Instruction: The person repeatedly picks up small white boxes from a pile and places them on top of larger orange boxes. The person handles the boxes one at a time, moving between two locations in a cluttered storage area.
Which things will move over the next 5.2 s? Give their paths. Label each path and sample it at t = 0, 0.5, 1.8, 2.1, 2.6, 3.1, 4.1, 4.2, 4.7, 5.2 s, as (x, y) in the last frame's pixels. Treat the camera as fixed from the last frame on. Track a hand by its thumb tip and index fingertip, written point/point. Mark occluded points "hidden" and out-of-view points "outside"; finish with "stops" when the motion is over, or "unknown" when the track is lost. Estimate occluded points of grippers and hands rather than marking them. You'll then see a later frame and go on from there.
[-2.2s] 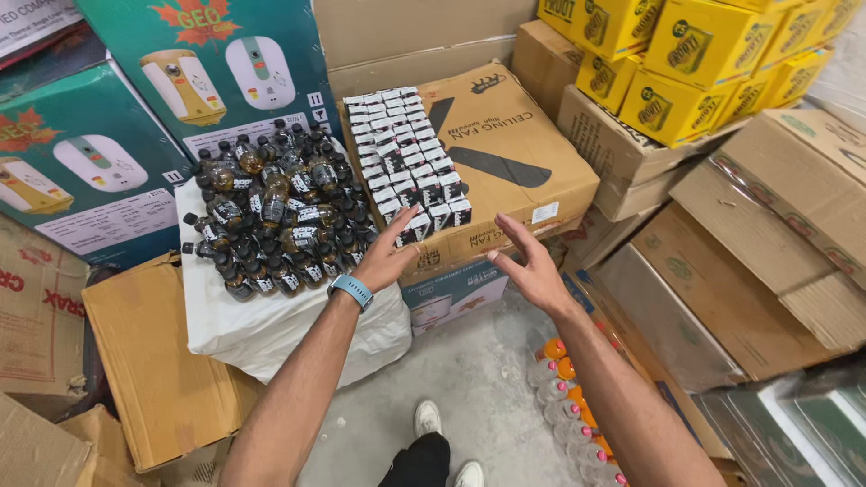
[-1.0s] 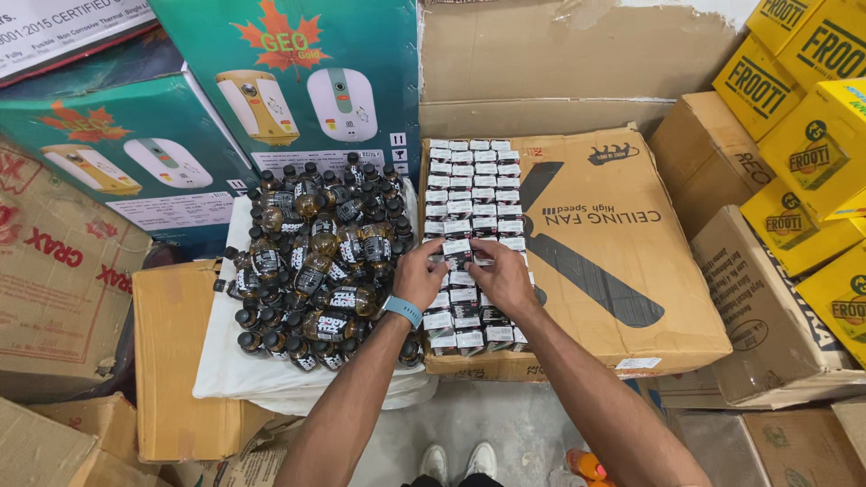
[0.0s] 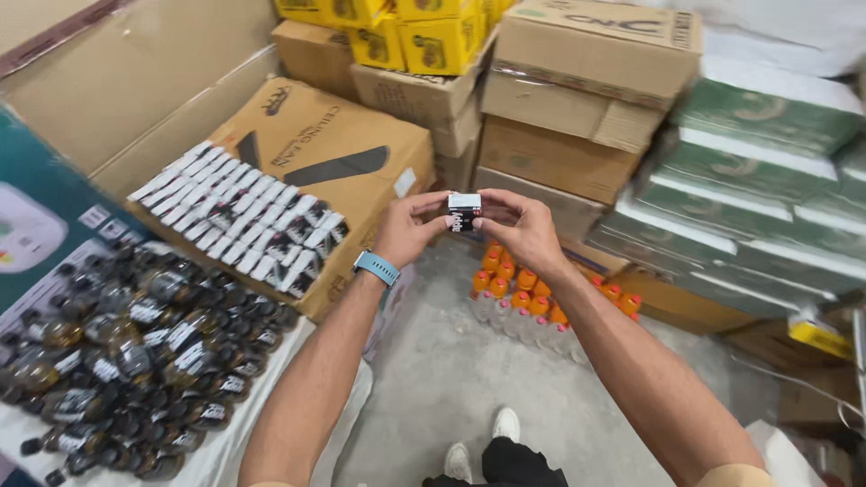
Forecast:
small black Appy carton with white top: (464, 211) outside outside outside outside outside outside stops
left hand: (456, 220)/(453, 190) (860, 392)/outside outside outside outside outside outside outside outside (476, 407)/(457, 334)
right hand: (474, 226)/(476, 193) outside outside outside outside outside outside outside outside (582, 359)/(565, 306)

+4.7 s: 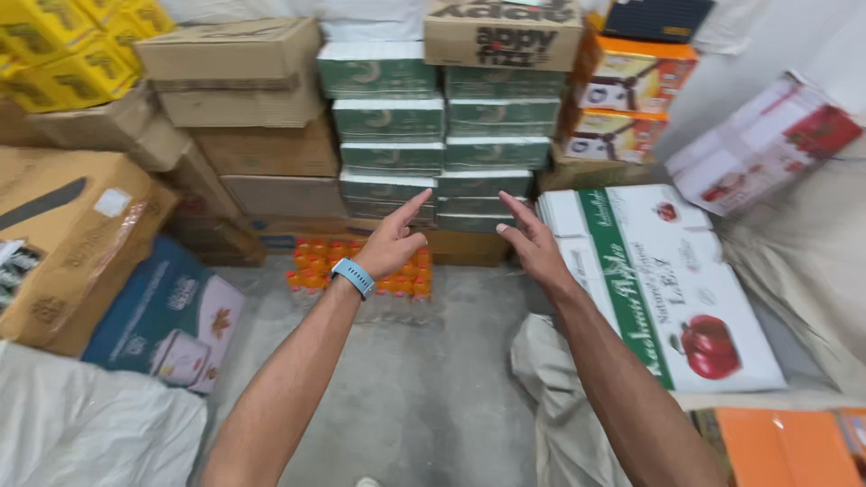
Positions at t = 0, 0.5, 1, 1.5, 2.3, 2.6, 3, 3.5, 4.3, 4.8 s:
small black Appy carton with white top: hidden outside outside outside outside outside (180, 228) (498, 290) outside outside
left hand: (420, 241)/(432, 191) (28, 326)/outside outside outside outside outside (166, 267)/(158, 217) (464, 334)/(487, 273) outside outside
right hand: (500, 228)/(500, 191) (113, 259)/(102, 226) outside outside outside outside (186, 253)/(185, 213) (496, 327)/(522, 285) outside outside

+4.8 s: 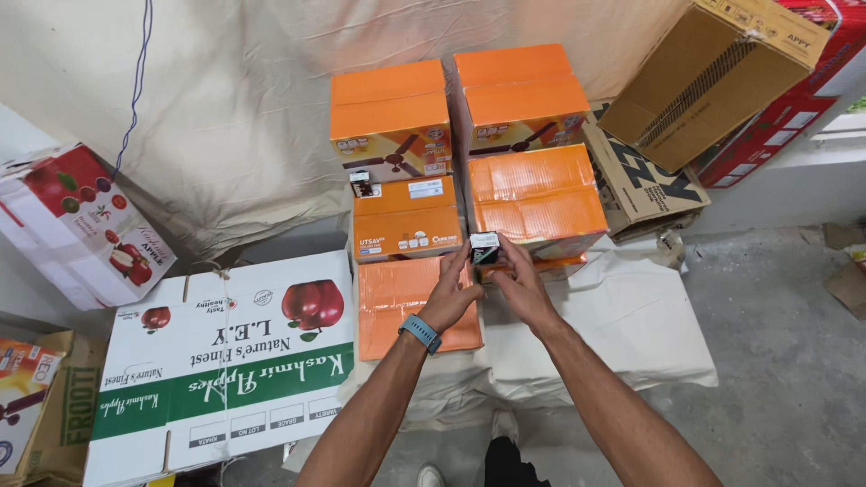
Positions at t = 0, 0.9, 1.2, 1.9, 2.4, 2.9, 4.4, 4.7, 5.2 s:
small black Appy carton with white top: (361, 183) (361, 183) (361, 183) (361, 183) (361, 183) (361, 183) (411, 135) (475, 76) (491, 35)
small black Appy carton with white top: (484, 249) (473, 54) (464, 47) stops
large orange ceiling fan box: (521, 97) (521, 97) (521, 97) (509, 96) (503, 104) (508, 98) stops
left hand: (481, 297)/(469, 241) (490, 74)/(466, 45) (476, 70)/(454, 46) (487, 106)/(451, 100) (472, 120)/(445, 119) (482, 121)/(448, 116) (411, 173)/(400, 144) (480, 112)/(464, 82) (500, 55)/(480, 43)
right hand: (491, 275)/(498, 234) (480, 79)/(482, 47) (474, 68)/(472, 32) (549, 83)/(560, 60) (550, 109)/(554, 94) (554, 91)/(561, 73) (421, 154)/(419, 127) (483, 97)/(485, 67) (489, 47)/(488, 30)

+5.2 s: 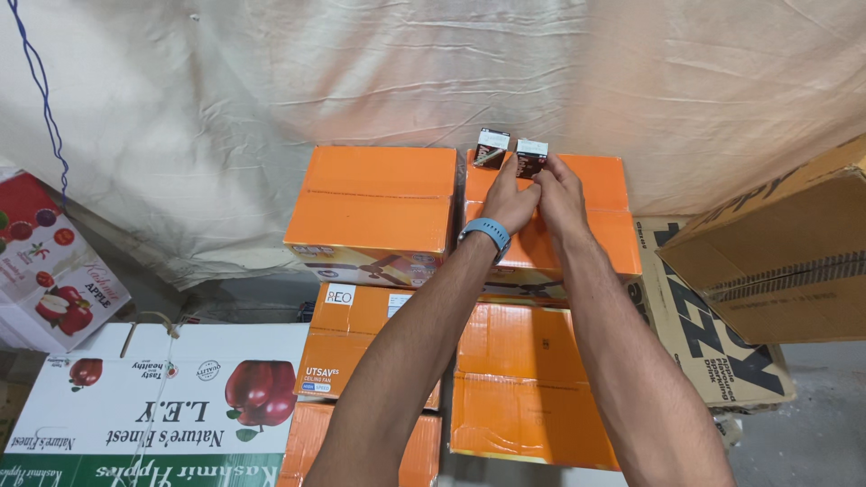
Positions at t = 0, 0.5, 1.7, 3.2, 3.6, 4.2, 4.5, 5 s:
small black Appy carton with white top: (530, 157) (518, 150) (517, 139) stops
left hand: (537, 189)/(515, 156) (521, 185)/(506, 159) outside/(144, 441) unknown
right hand: (525, 171)/(529, 142) (513, 166)/(525, 137) (255, 467)/(234, 389) unknown

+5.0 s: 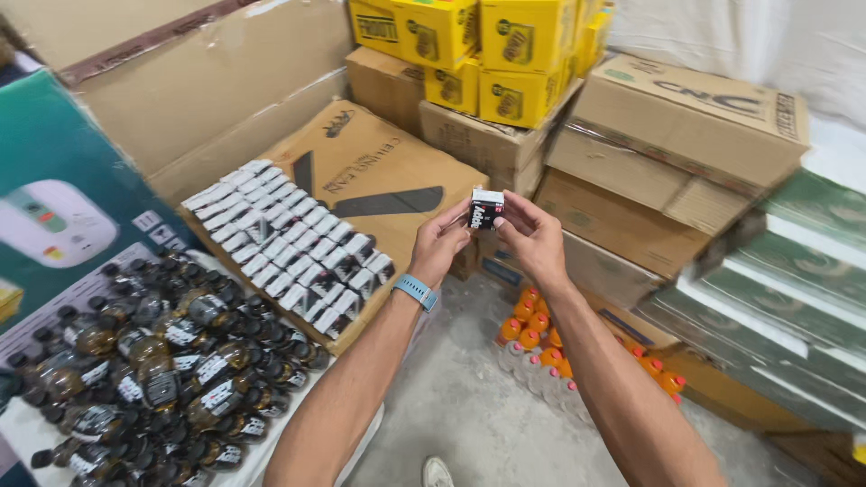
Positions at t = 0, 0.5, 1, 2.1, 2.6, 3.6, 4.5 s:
small black Appy carton with white top: (484, 210) outside outside hidden hidden hidden hidden
left hand: (471, 235)/(472, 197) outside outside unknown
right hand: (493, 224)/(504, 190) outside outside unknown

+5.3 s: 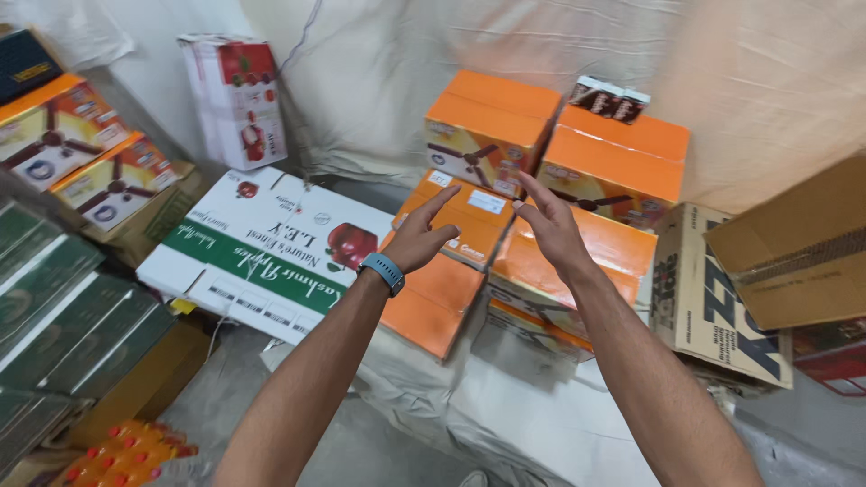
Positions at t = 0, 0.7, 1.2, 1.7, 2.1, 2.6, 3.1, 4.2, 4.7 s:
left hand: (456, 229)/(458, 183) outside unknown
right hand: (518, 207)/(520, 172) outside outside unknown

